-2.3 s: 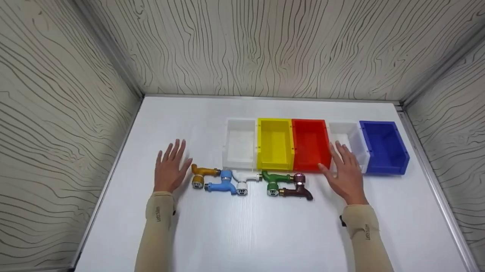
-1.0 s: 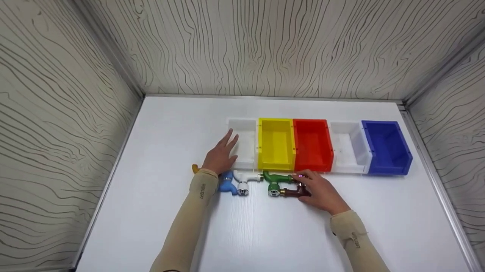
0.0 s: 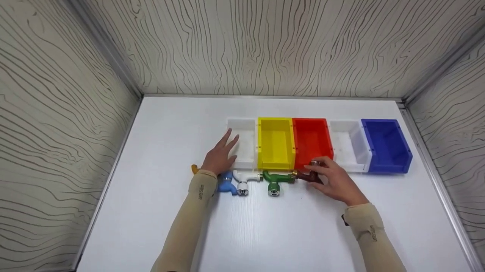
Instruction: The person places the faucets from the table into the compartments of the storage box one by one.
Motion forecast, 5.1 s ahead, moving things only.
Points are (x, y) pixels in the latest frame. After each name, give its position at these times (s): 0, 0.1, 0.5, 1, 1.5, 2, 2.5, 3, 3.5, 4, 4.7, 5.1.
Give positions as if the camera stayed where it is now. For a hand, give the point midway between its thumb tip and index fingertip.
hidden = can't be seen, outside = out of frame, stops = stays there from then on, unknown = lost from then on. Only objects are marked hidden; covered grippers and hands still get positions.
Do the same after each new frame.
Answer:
brown faucet: (311, 176) (312, 173) (326, 159) (349, 146) (369, 141) (383, 139) (387, 140) (385, 147) (383, 150) stops
right hand: (312, 184) (313, 182) (328, 162) (351, 153) (375, 144) (391, 141) (395, 143) (391, 150) (387, 153) stops

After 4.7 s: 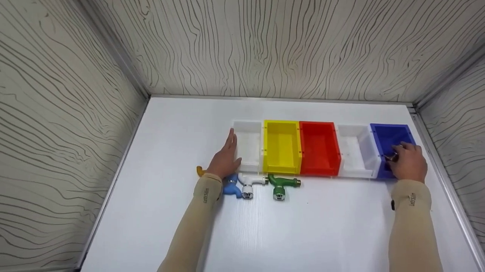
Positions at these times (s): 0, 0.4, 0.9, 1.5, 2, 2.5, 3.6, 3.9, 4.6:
right hand: (397, 160) (396, 162) (395, 164) (396, 163) (396, 162) (380, 141) (280, 198) stops

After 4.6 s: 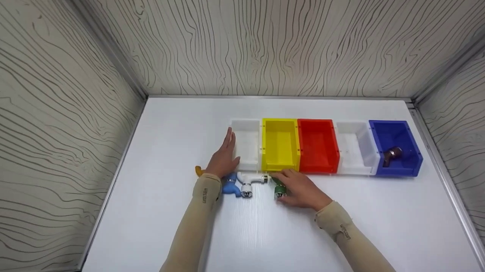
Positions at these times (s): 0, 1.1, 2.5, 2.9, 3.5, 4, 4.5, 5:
green faucet: (279, 186) (287, 163) (308, 145) (313, 142) (321, 139) (326, 138) (333, 137) (346, 144)
right hand: (278, 194) (284, 178) (311, 155) (321, 149) (333, 145) (338, 143) (346, 141) (351, 146)

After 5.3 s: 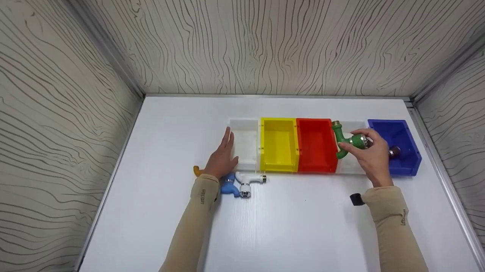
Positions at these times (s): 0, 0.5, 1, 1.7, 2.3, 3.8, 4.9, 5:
green faucet: (346, 140) (356, 138) (359, 140) (352, 144) (351, 147) (350, 152) stops
right hand: (351, 144) (365, 138) (373, 141) (366, 144) (361, 147) (358, 153) (355, 158) (354, 157)

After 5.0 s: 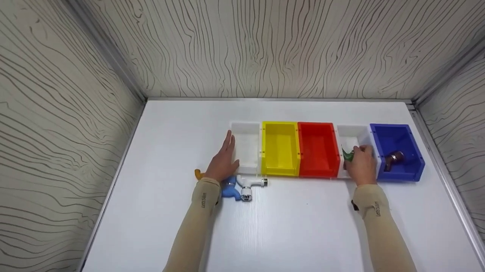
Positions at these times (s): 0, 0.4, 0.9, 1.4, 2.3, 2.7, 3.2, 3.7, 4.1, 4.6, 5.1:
right hand: (356, 160) (354, 161) (352, 164) (353, 164) (345, 149) (342, 150) (342, 149) (342, 149) (342, 149) (355, 144) (399, 142)

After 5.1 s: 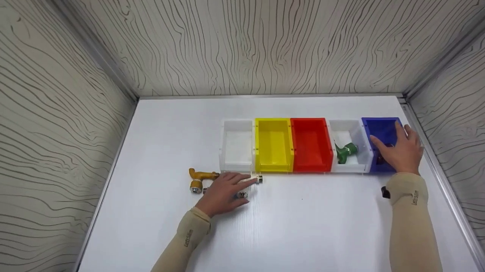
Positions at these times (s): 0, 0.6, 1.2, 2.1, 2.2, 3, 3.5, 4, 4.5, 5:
white faucet: (247, 184) (249, 182) (250, 182) (254, 178) (254, 175) (250, 173) (252, 173) (254, 165) (256, 168) (253, 165)
left hand: (258, 196) (254, 200) (253, 201) (256, 192) (256, 190) (258, 186) (262, 187) (267, 181) (268, 182) (270, 178)

